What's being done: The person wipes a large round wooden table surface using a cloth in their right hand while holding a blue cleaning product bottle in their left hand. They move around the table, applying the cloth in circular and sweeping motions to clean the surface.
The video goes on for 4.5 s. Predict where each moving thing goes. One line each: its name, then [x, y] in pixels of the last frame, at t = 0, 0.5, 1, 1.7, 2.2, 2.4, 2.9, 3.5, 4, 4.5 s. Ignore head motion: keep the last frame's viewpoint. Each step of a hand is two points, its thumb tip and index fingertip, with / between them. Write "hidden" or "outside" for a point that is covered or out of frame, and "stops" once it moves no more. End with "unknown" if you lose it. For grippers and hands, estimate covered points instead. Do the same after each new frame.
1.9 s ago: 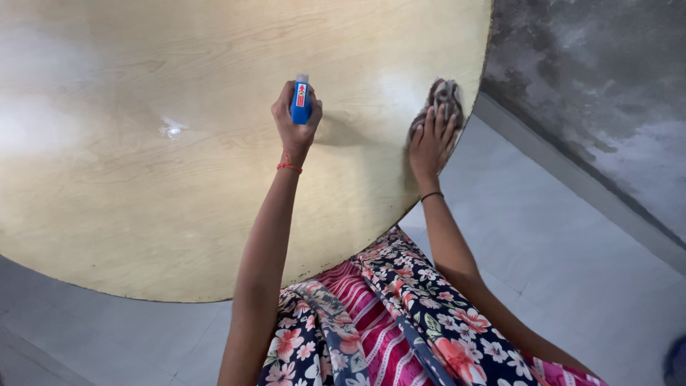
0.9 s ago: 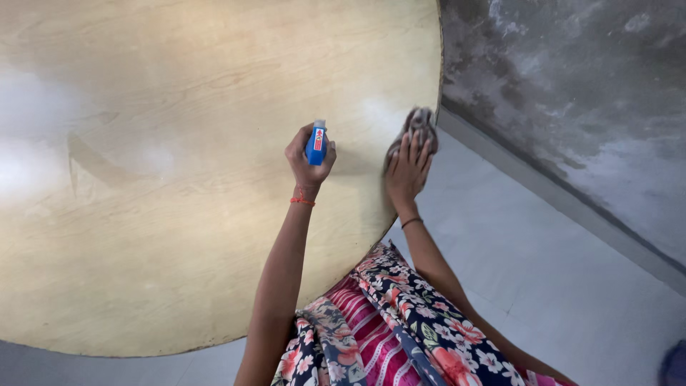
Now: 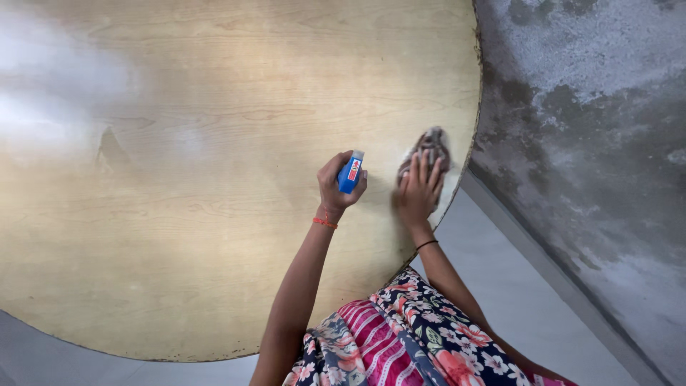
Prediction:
spray bottle with blue head: [350, 175] [346, 160] [337, 126] [314, 112] [313, 143] [314, 154] [315, 161] [315, 162] [313, 158] [311, 154]
brown-grey patterned cloth: [426, 160] [387, 82] [429, 117] [428, 116] [349, 136] [320, 105] [404, 38] [365, 51] [458, 78] [384, 98]
left hand: [363, 169]/[355, 155] [357, 154]/[348, 139] [355, 125]/[343, 112] [333, 111]/[322, 116] [327, 135]/[313, 126] [328, 142]/[315, 132] [327, 148]/[314, 140] [327, 148]/[317, 139] [328, 148]/[318, 140] [325, 146]/[316, 146]
right hand: [407, 173]/[417, 152] [379, 101]/[375, 81] [411, 134]/[419, 113] [412, 132]/[420, 110] [338, 161]/[332, 144] [314, 129]/[299, 110] [392, 56]/[394, 36] [357, 72]/[351, 52] [440, 91]/[450, 72] [373, 120]/[370, 98]

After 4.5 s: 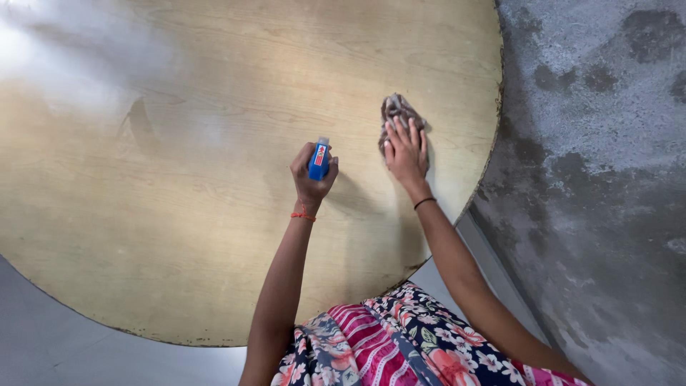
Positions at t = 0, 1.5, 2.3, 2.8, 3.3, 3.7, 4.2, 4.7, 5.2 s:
spray bottle with blue head: [319, 161] [274, 177] [316, 152] [313, 149] [308, 150] [314, 157] [300, 195] [282, 209] [283, 210]
brown-grey patterned cloth: [401, 127] [394, 118] [385, 36] [393, 101] [467, 60] [426, 155] [407, 114] [366, 175] [397, 152]
left hand: [334, 157]/[326, 154] [291, 165]/[283, 159] [327, 140]/[318, 134] [327, 138]/[319, 135] [324, 138]/[316, 135] [330, 146]/[322, 145] [312, 186]/[306, 186] [295, 201]/[286, 196] [296, 204]/[286, 199]
right hand: [386, 145]/[388, 124] [380, 137]/[379, 116] [375, 53]/[372, 35] [378, 125]/[378, 102] [452, 74]/[457, 55] [406, 172]/[410, 150] [395, 135]/[394, 113] [353, 196]/[353, 173] [380, 171]/[384, 149]

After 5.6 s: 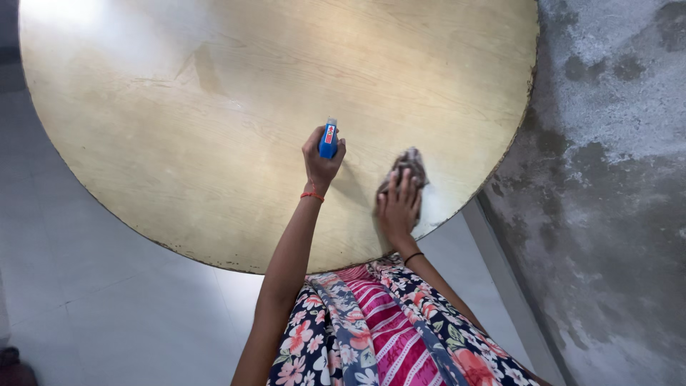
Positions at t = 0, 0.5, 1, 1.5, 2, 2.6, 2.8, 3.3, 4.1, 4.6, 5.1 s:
spray bottle with blue head: [329, 140] [314, 172] [277, 208] [275, 218] [237, 217] [171, 211] [172, 213] [176, 215] [178, 216] [173, 197] [161, 185]
brown-grey patterned cloth: [403, 182] [413, 139] [383, 206] [400, 168] [354, 219] [357, 201] [328, 233] [321, 179] [269, 207] [295, 222] [261, 154]
left hand: [341, 138]/[334, 129] [326, 167]/[319, 161] [290, 199]/[284, 197] [289, 208]/[281, 205] [252, 209]/[244, 204] [185, 203]/[178, 201] [186, 206]/[179, 205] [188, 208]/[177, 202] [190, 213]/[177, 202] [186, 194]/[172, 183] [174, 180]/[161, 170]
right hand: [382, 193]/[396, 170] [399, 153]/[405, 132] [364, 228]/[368, 205] [386, 183]/[387, 164] [337, 244]/[334, 222] [344, 222]/[353, 199] [314, 256]/[316, 232] [309, 198]/[314, 174] [254, 223]/[253, 201] [280, 240]/[283, 217] [250, 170]/[245, 150]

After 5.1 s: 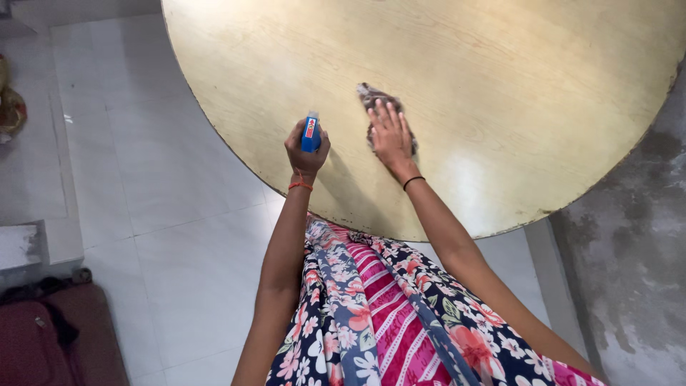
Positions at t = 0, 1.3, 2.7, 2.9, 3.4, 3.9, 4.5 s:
spray bottle with blue head: [311, 134] [290, 88] [288, 90] [287, 91] [287, 91] [279, 89] [240, 108]
brown-grey patterned cloth: [387, 116] [400, 104] [367, 104] [404, 100] [383, 171] [415, 147] [341, 162]
left hand: [323, 131]/[314, 119] [303, 85]/[292, 70] [301, 91]/[292, 72] [301, 92]/[292, 73] [302, 94]/[295, 75] [293, 95]/[289, 82] [257, 108]/[248, 97]
right hand: [373, 131]/[371, 109] [382, 113]/[392, 94] [349, 120]/[353, 97] [387, 110]/[394, 90] [365, 175]/[379, 160] [397, 155]/[409, 138] [318, 175]/[329, 156]

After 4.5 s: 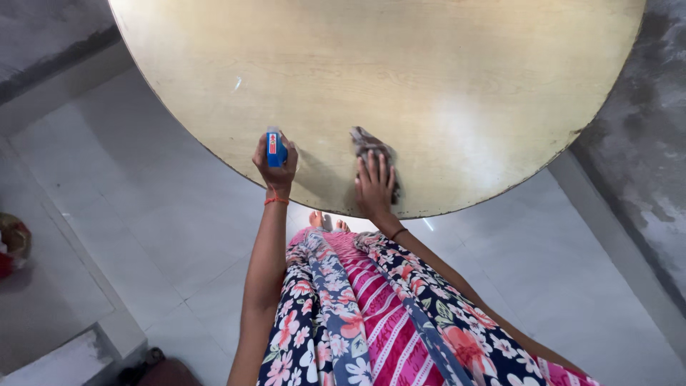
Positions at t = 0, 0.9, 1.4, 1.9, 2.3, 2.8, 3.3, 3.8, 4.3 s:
spray bottle with blue head: [275, 149] [222, 111] [200, 106] [172, 92] [171, 99] [160, 81] [115, 35] outside outside
brown-grey patterned cloth: [375, 160] [318, 169] [352, 106] [286, 152] [326, 118] [244, 127] [280, 56] [195, 53] [240, 4]
left hand: [290, 143]/[279, 136] [237, 110]/[221, 95] [217, 104]/[203, 92] [187, 93]/[168, 77] [186, 99]/[169, 83] [174, 82]/[158, 65] [130, 33]/[110, 15] outside outside
right hand: [358, 180]/[361, 159] [310, 190]/[304, 173] [340, 119]/[340, 100] [279, 172]/[272, 153] [314, 132]/[316, 111] [234, 147]/[228, 126] [269, 74]/[267, 53] [184, 74]/[177, 54] [225, 25]/outside

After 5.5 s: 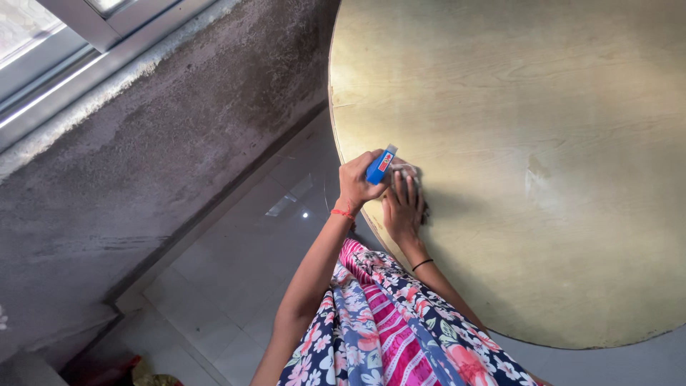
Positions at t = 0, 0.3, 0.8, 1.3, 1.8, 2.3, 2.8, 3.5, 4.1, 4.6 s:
spray bottle with blue head: [381, 166] [354, 128] [349, 79] [351, 53] [383, 54] [420, 70] [429, 72] [428, 66] [433, 60] [448, 79]
brown-grey patterned cloth: [405, 184] [381, 132] [427, 123] [381, 64] [470, 95] [437, 108] [545, 183] [513, 128] [486, 170] [488, 168]
left hand: [384, 175]/[383, 153] [363, 131]/[356, 113] [360, 81]/[352, 66] [365, 56]/[358, 39] [391, 61]/[389, 42] [428, 78]/[427, 59] [434, 83]/[435, 63] [436, 77]/[438, 53] [441, 72]/[435, 59] [457, 91]/[455, 73]
right hand: [385, 199]/[389, 180] [370, 150]/[367, 133] [407, 137]/[414, 117] [369, 84]/[368, 67] [450, 100]/[462, 85] [418, 118]/[427, 100] [525, 184]/[541, 177] [489, 134]/[506, 122] [465, 171]/[482, 162] [466, 171]/[483, 161]

